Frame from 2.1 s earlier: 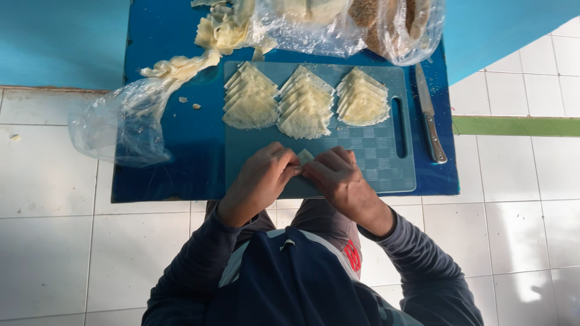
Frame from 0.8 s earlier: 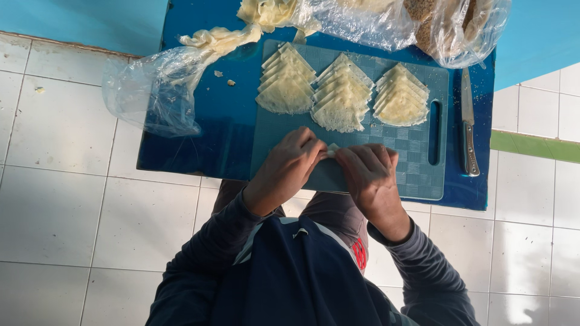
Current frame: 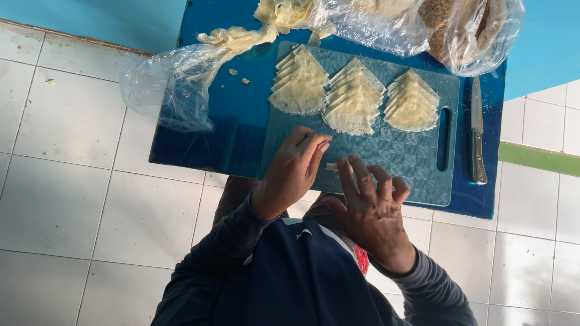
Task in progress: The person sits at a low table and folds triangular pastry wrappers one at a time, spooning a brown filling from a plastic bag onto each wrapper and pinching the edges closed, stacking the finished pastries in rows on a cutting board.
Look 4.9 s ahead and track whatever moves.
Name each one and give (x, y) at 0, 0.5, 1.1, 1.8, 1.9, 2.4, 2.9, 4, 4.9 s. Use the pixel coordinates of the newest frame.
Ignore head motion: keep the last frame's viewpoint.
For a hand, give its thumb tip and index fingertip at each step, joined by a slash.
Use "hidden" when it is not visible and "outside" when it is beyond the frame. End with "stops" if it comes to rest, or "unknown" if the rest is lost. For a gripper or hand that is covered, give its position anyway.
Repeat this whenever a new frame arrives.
triangular pastry wrapper: (335, 167) (338, 149) hidden hidden hidden hidden hidden hidden hidden
triangular pastry wrapper: (351, 117) (351, 117) (351, 117) (351, 117) (351, 117) (346, 106) (344, 109) (372, 102) (337, 156)
left hand: (327, 145)/(328, 137) (324, 143)/(326, 134) (322, 141)/(326, 133) (318, 140)/(322, 130) (319, 139)/(323, 130) (328, 143)/(325, 118) (328, 139)/(325, 108) (333, 132)/(330, 109) (329, 158)/(325, 130)
right hand: (323, 196)/(341, 157) (342, 159)/(347, 140) (318, 220)/(314, 213) (366, 212)/(364, 192) (363, 168)/(365, 148) (350, 125)/(349, 116) (354, 112)/(357, 110) (388, 94)/(386, 87) (441, 144)/(427, 144)

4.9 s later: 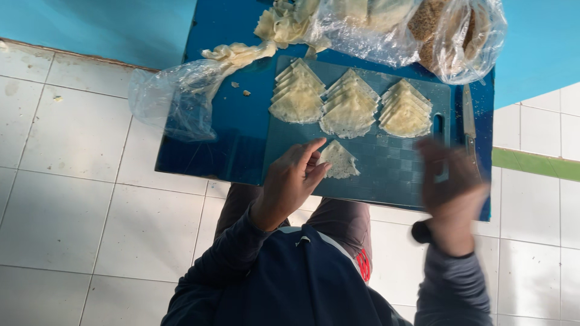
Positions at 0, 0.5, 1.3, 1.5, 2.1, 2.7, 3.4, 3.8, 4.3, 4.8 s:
small spoon: hidden (458, 57) (463, 56) (468, 47) (371, 148) (352, 164) (430, 111) hidden hidden hidden
left hand: (328, 165)/(323, 139) (320, 156)/(320, 141) (316, 160)/(315, 148) (315, 160)/(312, 146) (318, 160)/(313, 148) (318, 160)/(315, 149) (320, 161)/(315, 153) (317, 159)/(317, 151) (321, 165)/(324, 155) (325, 167)/(330, 154)
right hand: (436, 150)/(422, 149) (458, 66)/(464, 66) (480, 62)/(473, 62) (488, 57)/(479, 60) (394, 157)/(386, 153) (364, 169)/(363, 166) (464, 128)/(451, 131) (484, 68)/(486, 58) (353, 178)/(352, 168) (350, 172)/(349, 163)

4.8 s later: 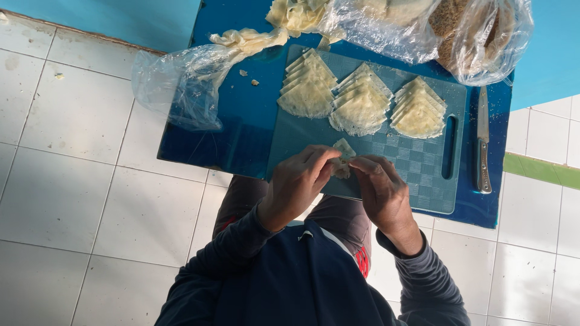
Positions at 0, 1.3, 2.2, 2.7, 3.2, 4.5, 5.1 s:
triangular pastry wrapper: (343, 159) (341, 152) stops
left hand: (330, 163)/(337, 150) (338, 171)/(335, 161) (336, 169)/(336, 155) (337, 155)/(332, 148) (335, 147)/(331, 145) (327, 144)/(329, 130) (320, 137)/(325, 124)
right hand: (355, 170)/(355, 161) (348, 167)/(347, 157) (341, 164)/(342, 155) (342, 160)/(345, 152) (343, 155)/(345, 146) (334, 169)/(345, 137) (341, 165)/(348, 133)

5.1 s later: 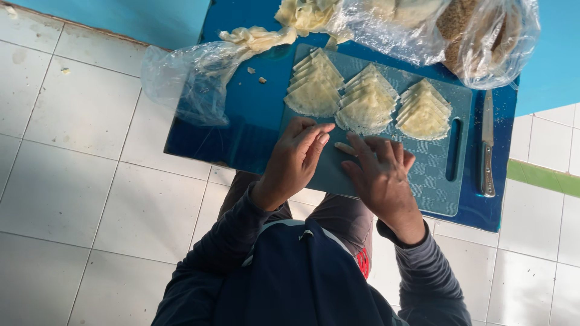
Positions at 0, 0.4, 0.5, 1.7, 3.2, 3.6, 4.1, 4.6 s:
triangular pastry wrapper: (345, 149) (349, 160) (350, 189) hidden hidden hidden hidden hidden
triangular pastry wrapper: (363, 116) hidden hidden (356, 107) (351, 156) stops
left hand: (325, 136)/(330, 124) (326, 136)/(331, 123) (326, 136)/(332, 124) (330, 144)/(331, 132) (330, 152)/(332, 137) (328, 152)/(329, 136) stops
right hand: (345, 165)/(352, 134) (352, 169)/(355, 163) (357, 196)/(356, 189) (351, 131)/(350, 120) (526, 92)/(521, 86) (484, 69)/(486, 67) (500, 61)/(500, 59) (497, 95)/(493, 92)

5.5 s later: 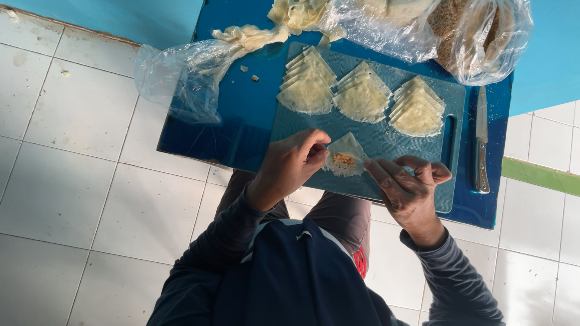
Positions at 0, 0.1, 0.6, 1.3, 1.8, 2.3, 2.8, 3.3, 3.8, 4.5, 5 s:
small spoon: (358, 158) (359, 158) (410, 137) hidden hidden hidden hidden hidden hidden hidden hidden
left hand: (327, 150)/(325, 139) (326, 151)/(325, 139) (330, 154)/(327, 142) (330, 158)/(333, 152) (335, 166)/(337, 156) (335, 172)/(344, 160) (338, 168)/(340, 152) (339, 172)/(344, 160) (342, 170)/(341, 160) (342, 150)/(339, 138) (341, 155)/(334, 150)
right hand: (367, 174)/(367, 164) (368, 174)/(368, 164) (432, 150)/(431, 144) (385, 175)/(385, 159) (368, 167)/(372, 157) (369, 164)/(370, 162) (360, 165)/(365, 155) (350, 173)/(351, 160) (344, 179)/(349, 160) (348, 160)/(348, 153) (345, 162)/(348, 154)

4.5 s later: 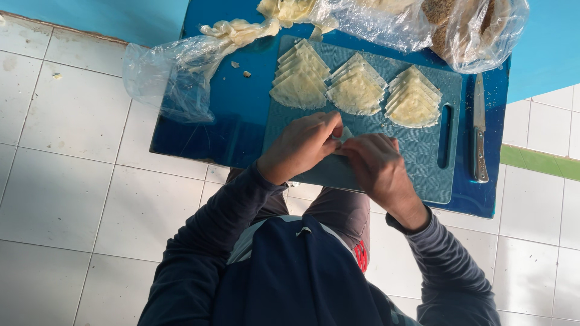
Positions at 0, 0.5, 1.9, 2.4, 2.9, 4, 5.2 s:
left hand: (339, 143)/(335, 132) (338, 149)/(331, 144) (337, 143)/(330, 133) (337, 139)/(330, 136) (328, 128)/(327, 120) (315, 115)/(318, 108) (309, 114)/(314, 106)
right hand: (346, 154)/(345, 147) (342, 156)/(345, 148) (345, 148)/(348, 142) (347, 147)/(350, 138) (333, 156)/(346, 121) (344, 138)/(347, 129) (348, 240)/(340, 221)

